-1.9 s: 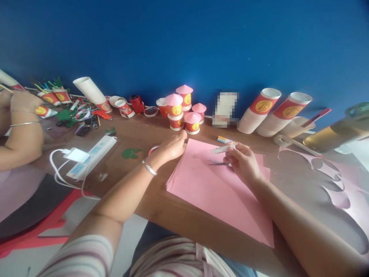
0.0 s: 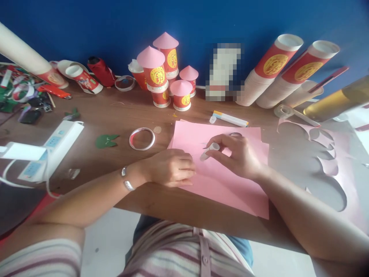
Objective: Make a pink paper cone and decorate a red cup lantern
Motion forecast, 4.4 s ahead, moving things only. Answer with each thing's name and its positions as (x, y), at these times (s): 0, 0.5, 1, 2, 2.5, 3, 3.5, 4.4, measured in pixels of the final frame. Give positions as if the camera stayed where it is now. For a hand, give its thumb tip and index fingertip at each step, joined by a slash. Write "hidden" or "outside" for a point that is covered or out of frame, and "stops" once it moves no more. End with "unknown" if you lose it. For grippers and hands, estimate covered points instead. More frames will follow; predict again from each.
white glue stick: (210, 151) (206, 161) (201, 167) (216, 156) (204, 164) (209, 158) (241, 129) (212, 142)
left hand: (192, 182)/(194, 176) (193, 176)/(188, 173) (192, 174)/(190, 174) (192, 174)/(189, 174) (193, 173)/(189, 173) (193, 173)/(189, 173) (193, 173)/(189, 174) (213, 144)/(211, 141)
right hand: (205, 151)/(210, 150) (202, 164)/(205, 161) (197, 171)/(199, 167) (210, 157)/(212, 156) (198, 166)/(201, 166) (204, 160)/(208, 162) (238, 131)/(235, 135) (222, 139)/(213, 138)

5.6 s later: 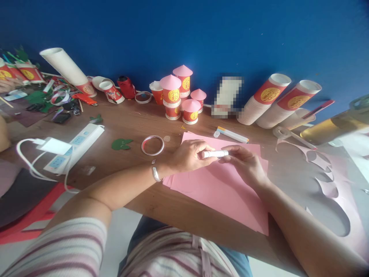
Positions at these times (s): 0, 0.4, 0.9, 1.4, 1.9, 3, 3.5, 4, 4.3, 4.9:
white glue stick: (215, 154) (220, 150) (233, 136) (232, 137) (229, 138) (225, 142) (226, 136) stops
pink paper circle (cone): hidden hidden hidden hidden hidden hidden hidden hidden (206, 150) (195, 168)
left hand: (214, 157)/(210, 156) (215, 158)/(215, 147) (220, 137)/(216, 133) (222, 135)/(221, 130) (218, 137)/(217, 130) (213, 142)/(219, 129) (214, 137)/(218, 134) (210, 137)/(215, 137) (206, 158)/(212, 145) (190, 189)/(199, 170)
right hand: (225, 156)/(221, 150) (230, 150)/(226, 149) (245, 140)/(242, 142) (242, 139)/(238, 141) (240, 140)/(236, 140) (233, 145)/(230, 143) (235, 142)/(233, 136) (238, 142)/(236, 137) (229, 150)/(224, 146) (223, 152)/(219, 148)

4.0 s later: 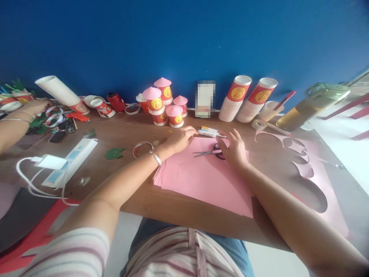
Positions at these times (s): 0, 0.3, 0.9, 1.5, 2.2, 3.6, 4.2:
pink paper circle (cone): hidden (190, 148) (183, 166) (187, 162) (194, 149) (194, 154) (195, 155)
left hand: (194, 137)/(199, 136) (191, 156)/(195, 144) (179, 187)/(186, 168) (186, 176)/(189, 164) (192, 148)/(188, 148) (194, 153)/(191, 156) (196, 157)/(188, 160)
right hand: (218, 138)/(216, 134) (211, 146)/(206, 143) (208, 148)/(204, 146) (209, 146)/(209, 146) (208, 143)/(206, 143) (197, 152)/(205, 159) (200, 149)/(206, 156)

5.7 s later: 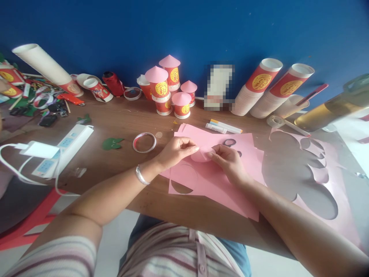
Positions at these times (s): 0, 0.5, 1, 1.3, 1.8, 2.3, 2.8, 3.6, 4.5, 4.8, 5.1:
pink paper circle (cone): (203, 154) (204, 153) (205, 154) (206, 154) (205, 154) (206, 154) (206, 155) (206, 155) (204, 161) (202, 161) (201, 164)
left hand: (201, 149)/(197, 152) (200, 148)/(198, 152) (201, 151)/(200, 154) (202, 151)/(201, 156) (202, 153)/(202, 158) (201, 154)/(201, 159) (201, 155)/(201, 160) (204, 154)/(199, 161) (203, 156)/(196, 162) (204, 155)/(197, 162) (203, 158)/(196, 164)
right hand: (205, 151)/(213, 160) (210, 148)/(214, 156) (208, 149)/(212, 157) (209, 148)/(213, 156) (208, 150)/(215, 155) (208, 151)/(216, 153) (207, 151)/(215, 154) (208, 151)/(215, 154) (206, 156)/(206, 160) (205, 156)/(210, 167) (204, 157)/(208, 165)

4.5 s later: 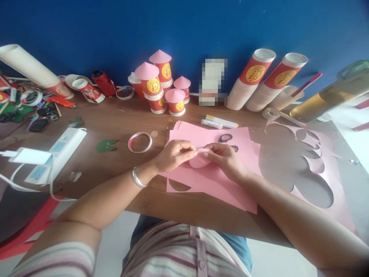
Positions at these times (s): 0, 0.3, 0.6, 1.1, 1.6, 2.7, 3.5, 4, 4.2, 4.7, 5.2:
left hand: (199, 153)/(192, 160) (200, 152)/(193, 160) (199, 155)/(192, 161) (203, 159)/(195, 161) (203, 161)/(197, 160) (203, 162)/(193, 162) (205, 160)/(194, 161) (204, 155)/(197, 155) (200, 150)/(195, 155) (203, 154)/(197, 154) (202, 152)/(194, 156)

